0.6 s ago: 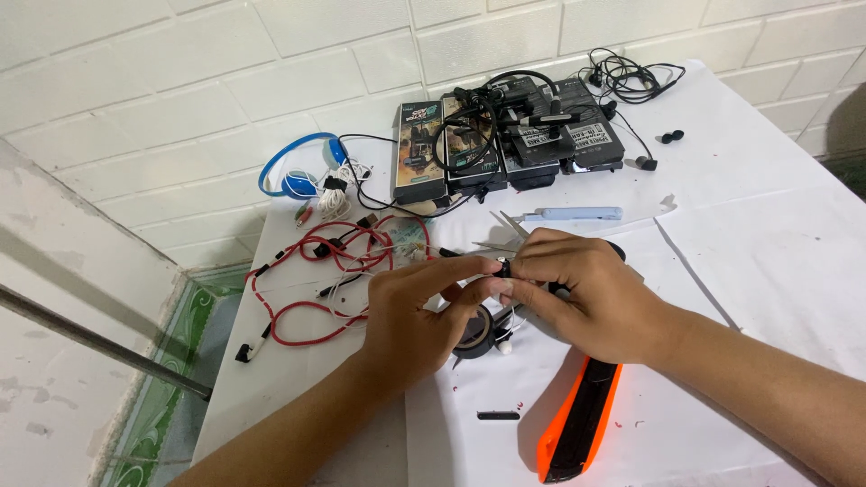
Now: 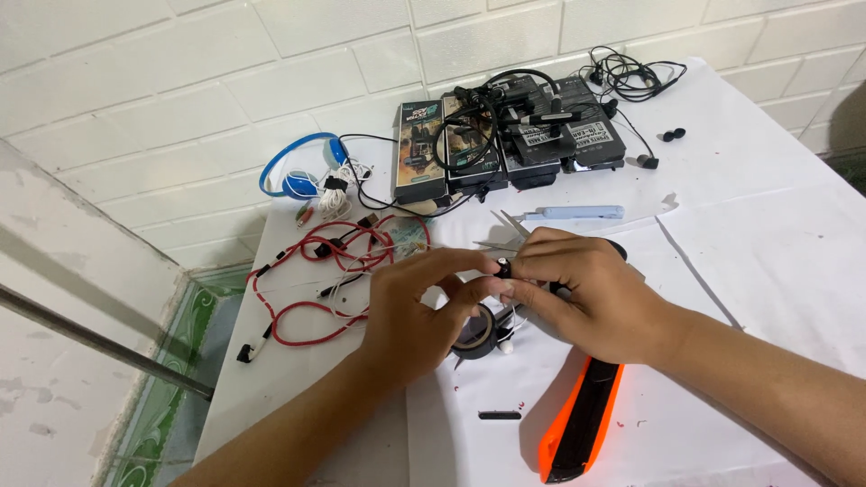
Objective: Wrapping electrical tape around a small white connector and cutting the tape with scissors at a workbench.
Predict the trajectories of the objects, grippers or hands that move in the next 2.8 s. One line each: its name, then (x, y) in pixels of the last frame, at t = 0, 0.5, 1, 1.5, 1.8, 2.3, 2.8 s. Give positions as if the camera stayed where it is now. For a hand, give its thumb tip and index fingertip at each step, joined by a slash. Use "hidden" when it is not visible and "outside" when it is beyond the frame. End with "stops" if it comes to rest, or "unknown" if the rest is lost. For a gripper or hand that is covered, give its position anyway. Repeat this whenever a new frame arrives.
right hand: (499, 289)/(521, 309) (516, 266)/(542, 320) (510, 266)/(512, 310) (505, 257)/(516, 306) (510, 257)/(516, 308) (508, 264)/(524, 315) (510, 271)/(535, 317)

